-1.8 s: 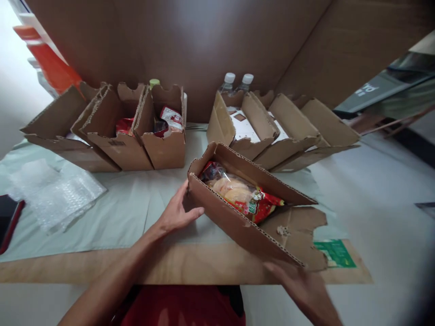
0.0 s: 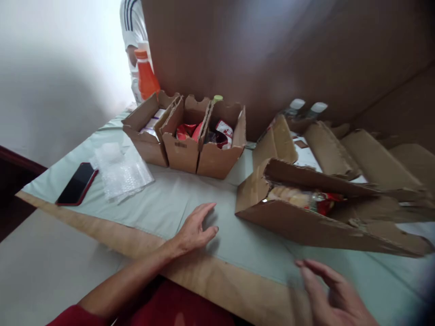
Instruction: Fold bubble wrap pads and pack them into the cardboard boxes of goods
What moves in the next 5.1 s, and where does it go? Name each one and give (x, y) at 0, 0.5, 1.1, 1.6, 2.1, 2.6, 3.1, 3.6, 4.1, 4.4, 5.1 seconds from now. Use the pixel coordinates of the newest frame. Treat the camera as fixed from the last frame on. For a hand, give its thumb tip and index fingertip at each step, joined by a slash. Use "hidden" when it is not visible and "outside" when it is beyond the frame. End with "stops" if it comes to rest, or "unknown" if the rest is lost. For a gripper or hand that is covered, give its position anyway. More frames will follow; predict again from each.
bubble wrap sheet: (128, 177) (128, 177) (132, 172) (126, 163) (141, 182) (146, 181) (182, 197) (218, 237) (209, 236) (214, 238) (217, 233)
left hand: (217, 229)/(219, 204) (166, 216)/(171, 205) (128, 180)/(132, 180) (129, 175)/(133, 177) (132, 183)/(134, 178) (135, 189)/(135, 183) (140, 213)/(140, 204) (189, 238)/(196, 233) (203, 226)/(200, 225) (183, 226)/(177, 221) (209, 200)/(214, 194)

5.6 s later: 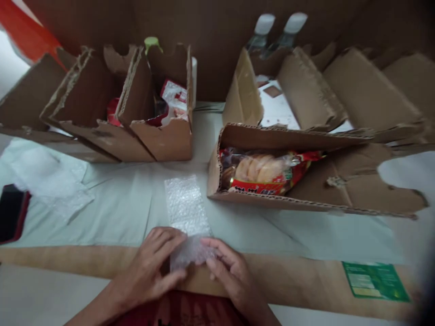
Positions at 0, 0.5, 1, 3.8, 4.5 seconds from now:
cardboard box with rice cracker bag: (299, 172) (299, 172) (299, 172) (299, 202) (289, 212)
bubble wrap sheet: (189, 220) (187, 206) (189, 213) hidden (273, 211)
left hand: (183, 268)/(188, 240) (175, 233)/(175, 212) (174, 231)/(181, 219) (221, 220)/(241, 221) (222, 223)/(244, 220)
right hand: (206, 256)/(196, 242) (204, 237)/(193, 231) (207, 235)/(200, 227) unknown

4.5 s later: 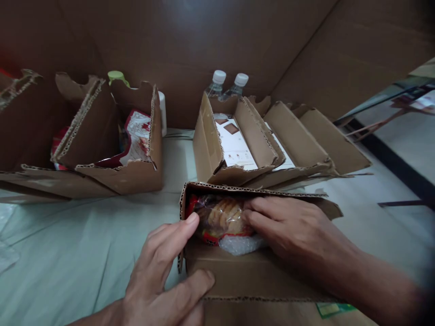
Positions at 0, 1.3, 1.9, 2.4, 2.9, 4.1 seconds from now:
cardboard box with rice cracker bag: (251, 254) (255, 212) (222, 246) (224, 302) (229, 304) (196, 173)
bubble wrap sheet: (240, 244) (215, 248) (215, 248) (215, 248) (215, 248) hidden
left hand: (188, 276)/(209, 274) (174, 261)/(165, 222) (156, 297)/(149, 247) outside/(106, 289) outside/(131, 268) (175, 224)/(166, 194)
right hand: (262, 215)/(251, 230) (367, 254)/(355, 236) (263, 285)/(261, 271) outside/(281, 323) outside/(272, 318) (210, 229)/(208, 224)

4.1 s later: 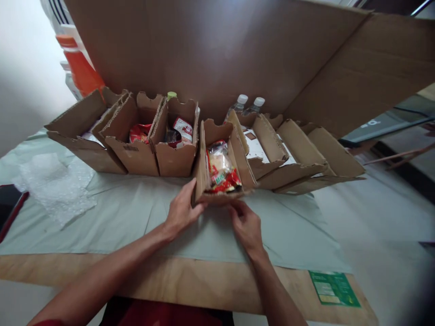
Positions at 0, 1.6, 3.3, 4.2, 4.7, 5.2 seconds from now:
cardboard box with rice cracker bag: (223, 165) (212, 133) stops
cardboard box with dark red pouch: (177, 138) (185, 220) (219, 202) (226, 187) stops
long bubble wrap sheet: (56, 187) (56, 187) (56, 187) (56, 187) (42, 189) (109, 246)
left hand: (202, 201)/(197, 179) (129, 245)/(135, 235) unknown
right hand: (229, 208)/(227, 207) (220, 261)/(210, 259) (222, 176)/(228, 188) unknown

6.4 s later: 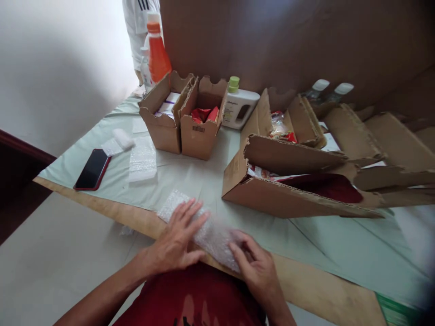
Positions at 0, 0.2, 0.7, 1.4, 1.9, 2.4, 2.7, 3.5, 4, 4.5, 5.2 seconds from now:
long bubble wrap sheet: (207, 231) (201, 237) (230, 231) (236, 233) (231, 231) (214, 233) (205, 218) (204, 210) (203, 211) (203, 210) (202, 214)
left hand: (199, 243)/(207, 215) (194, 237)/(207, 230) (193, 209)/(202, 199) (212, 239)/(219, 218) (194, 226)/(188, 222) (186, 193)/(189, 189) (189, 192)/(196, 178) (190, 227)/(191, 213) (190, 234)/(197, 223) (194, 230)/(198, 215) (191, 226)/(188, 212)
right hand: (233, 243)/(229, 236) (220, 245)/(211, 243) (272, 240)/(270, 236) (254, 250)/(255, 230) (270, 234)/(268, 235) (231, 259)/(233, 231) (214, 249)/(205, 239) (218, 252)/(208, 241) (211, 231)/(204, 230) (212, 228)/(204, 224) (215, 221)/(208, 215)

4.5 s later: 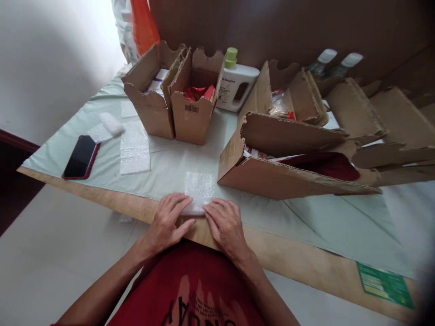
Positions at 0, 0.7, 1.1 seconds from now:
long bubble wrap sheet: (198, 194) (198, 198) (204, 215)
left hand: (189, 214)/(193, 199) (186, 210)/(184, 197) (201, 217)/(196, 205)
right hand: (208, 211)/(199, 207) (211, 204)/(204, 199) (214, 223)/(210, 207)

